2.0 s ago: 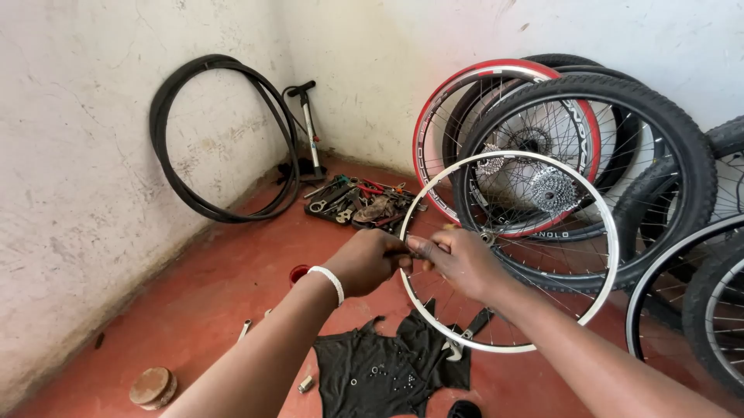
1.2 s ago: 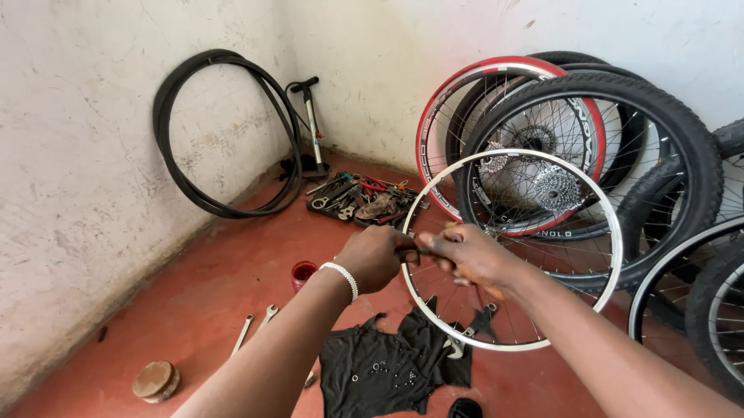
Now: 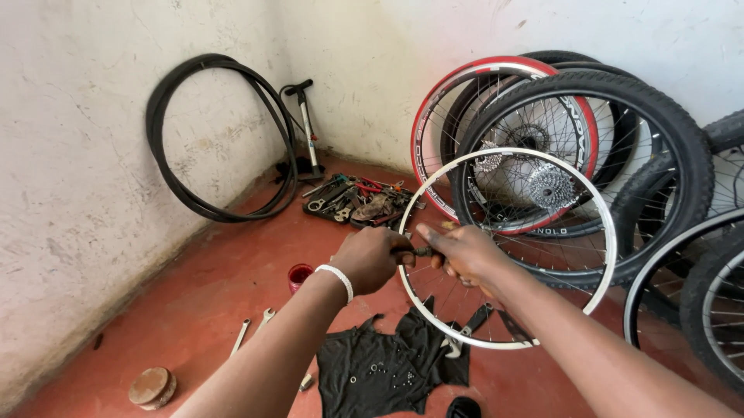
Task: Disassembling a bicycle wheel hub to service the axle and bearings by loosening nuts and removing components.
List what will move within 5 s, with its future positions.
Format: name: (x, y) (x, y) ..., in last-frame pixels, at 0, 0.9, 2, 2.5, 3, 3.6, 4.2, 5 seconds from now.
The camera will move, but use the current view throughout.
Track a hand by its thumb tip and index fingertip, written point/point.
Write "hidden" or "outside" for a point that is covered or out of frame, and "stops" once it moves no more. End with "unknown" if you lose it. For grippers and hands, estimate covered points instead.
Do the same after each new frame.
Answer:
red-handled cone wrench: (498, 309) (466, 302) (468, 284) (471, 283) (475, 279) (482, 301) (485, 296) (497, 301)
left hand: (406, 257)/(413, 259) (403, 252)/(415, 249) (401, 250)/(403, 250) (402, 245)/(404, 246) (398, 246)/(404, 248) (402, 253)/(408, 252) (402, 267)/(396, 258) (420, 268)/(407, 254)
right hand: (424, 230)/(435, 265) (418, 233)/(425, 251) (437, 229)/(428, 225) (439, 235)/(428, 225) (435, 243)/(428, 227) (433, 226)/(444, 261) (423, 227)/(429, 248) (427, 225)/(433, 250)

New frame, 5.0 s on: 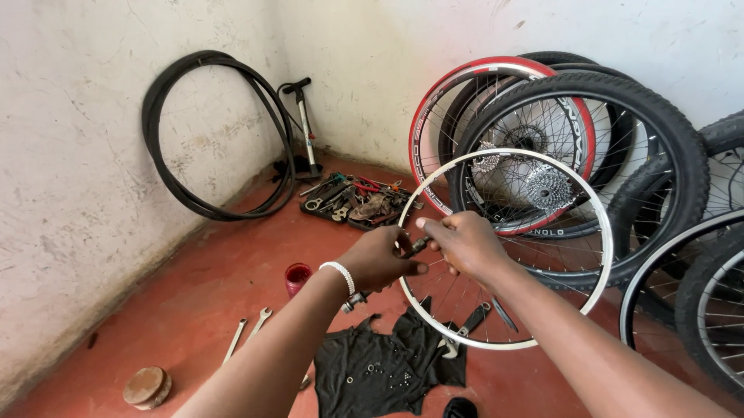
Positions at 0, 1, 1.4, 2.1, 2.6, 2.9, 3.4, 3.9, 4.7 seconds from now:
dark metal hub axle with nuts: (395, 260) (396, 253) (395, 244) (398, 247) (397, 235) (401, 232) (410, 246) (403, 248) (380, 260)
red-handled cone wrench: (495, 302) (482, 302) (477, 303) (474, 304) (482, 297) (458, 297) (475, 290) (468, 278) (458, 262)
left hand: (419, 269)/(405, 254) (407, 256)/(412, 264) (402, 249)/(412, 246) (403, 248)/(414, 247) (404, 236)/(409, 246) (414, 235)/(412, 237) (405, 247)/(410, 261) (408, 252)/(404, 268) (399, 240)/(396, 243)
right hand: (426, 225)/(432, 250) (419, 242)/(422, 266) (412, 238)/(418, 260) (417, 233)/(418, 256) (424, 231)/(430, 253) (420, 215)/(427, 243) (424, 252)/(422, 238) (421, 252)/(413, 243) (456, 197)/(461, 229)

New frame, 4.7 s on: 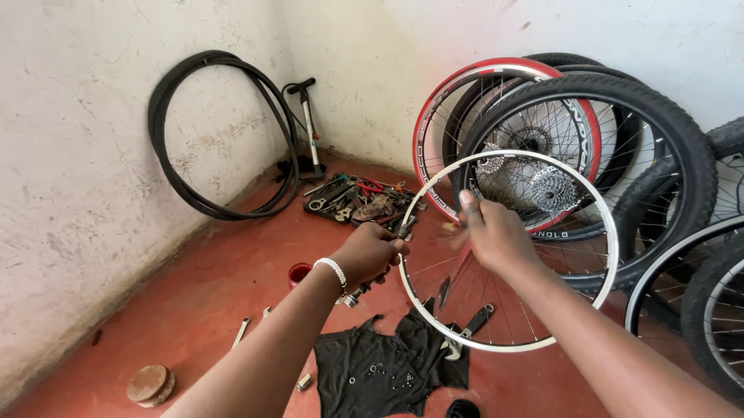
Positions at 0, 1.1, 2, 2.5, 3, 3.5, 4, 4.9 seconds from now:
dark metal hub axle with nuts: (382, 260) (371, 253) (369, 255) (373, 249) (377, 263) (412, 289) (439, 272) (392, 250)
red-handled cone wrench: (460, 262) (428, 233) (430, 238) (429, 242) (436, 232) (464, 248) (467, 250) (448, 239)
left hand: (401, 240)/(398, 243) (371, 221)/(390, 229) (375, 224)/(388, 232) (379, 226)/(393, 240) (381, 268)/(386, 263) (408, 294)/(417, 298) (445, 280)/(439, 268) (413, 235)/(403, 233)
right hand: (458, 198)/(463, 230) (455, 260)/(438, 229) (464, 263)/(440, 236) (458, 263)/(434, 237) (438, 213)/(434, 208) (472, 207)/(469, 214) (469, 214)/(473, 230) (466, 242)/(469, 251)

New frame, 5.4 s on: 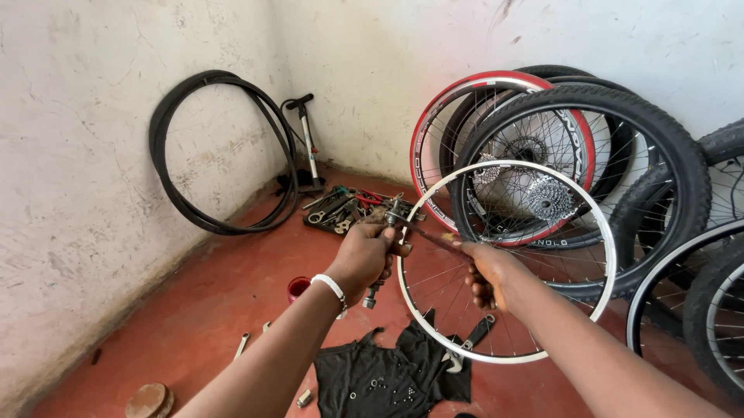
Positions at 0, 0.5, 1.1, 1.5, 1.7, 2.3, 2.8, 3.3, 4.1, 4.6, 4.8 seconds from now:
dark metal hub axle with nuts: (385, 253) (380, 248) (367, 260) (375, 256) (374, 259) (372, 259) (372, 243) (373, 241) (367, 252) stops
left hand: (389, 227)/(402, 236) (391, 249)/(384, 243) (374, 240)/(371, 238) (379, 228)/(390, 231) (379, 240)/(388, 249) (380, 237)/(390, 244) (384, 254)/(374, 249) (372, 253)/(374, 257) (367, 234)/(380, 237) (368, 230)/(381, 234) (374, 232)/(386, 233)
right hand: (459, 244)/(471, 268) (456, 246)/(461, 269) (448, 267)/(438, 248) (453, 261)/(445, 242) (455, 261)/(446, 245) (457, 268)/(446, 267) (454, 266)/(439, 259) (448, 259)/(430, 249) (453, 248)/(439, 229) (452, 255)/(442, 233) (454, 254)/(444, 232)

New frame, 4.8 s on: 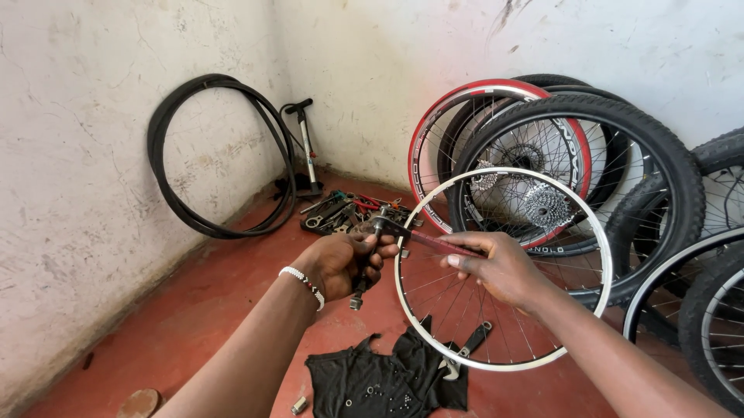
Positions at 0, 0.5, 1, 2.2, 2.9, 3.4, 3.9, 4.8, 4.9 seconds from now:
dark metal hub axle with nuts: (369, 258) (369, 269) (365, 272) (368, 252) (368, 250) (351, 277) (357, 272) (359, 274) (358, 279)
red-handled cone wrench: (432, 242) (430, 248) (430, 250) (426, 249) (421, 260) (420, 263) (422, 257) stops
left hand: (372, 237)/(384, 238) (381, 253)/(372, 252) (370, 247)/(384, 254) (371, 250)/(371, 242) (362, 262)/(367, 269) (363, 265)/(362, 260) (372, 243)/(382, 254) (368, 257)/(377, 253) (360, 264)/(375, 253)
right hand: (451, 260)/(442, 238) (455, 263)/(434, 242) (456, 267)/(439, 245) (453, 267)/(435, 245) (435, 276)/(420, 262) (436, 284)/(423, 268) (443, 278)/(427, 261) stops

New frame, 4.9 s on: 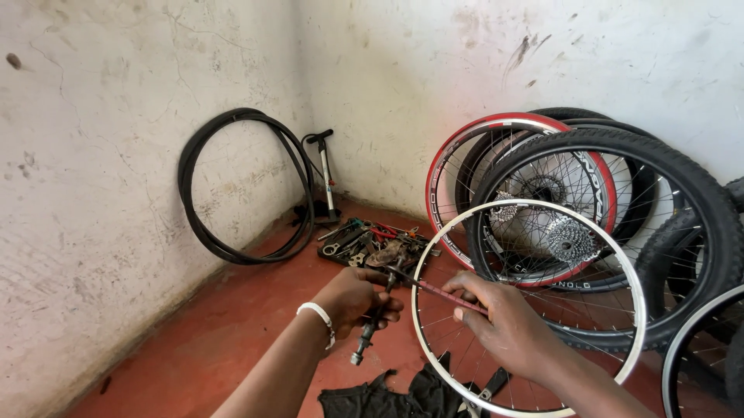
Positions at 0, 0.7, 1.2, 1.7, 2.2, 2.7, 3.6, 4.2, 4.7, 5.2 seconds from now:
dark metal hub axle with nuts: (375, 311) (382, 301) (396, 317) (410, 305) (413, 309) (414, 306) stops
red-handled cone wrench: (437, 291) (463, 264) (472, 276) (458, 281) (461, 284) stops
left hand: (378, 296)/(393, 285) (400, 272)/(409, 281) (422, 303)/(427, 317) (417, 310)/(422, 310) (424, 317)/(419, 325) (414, 313)/(413, 322) (418, 305)/(409, 314) stops
right hand: (462, 314)/(445, 297) (460, 295)/(445, 279) (444, 297)/(437, 289) (433, 289)/(447, 315) stops

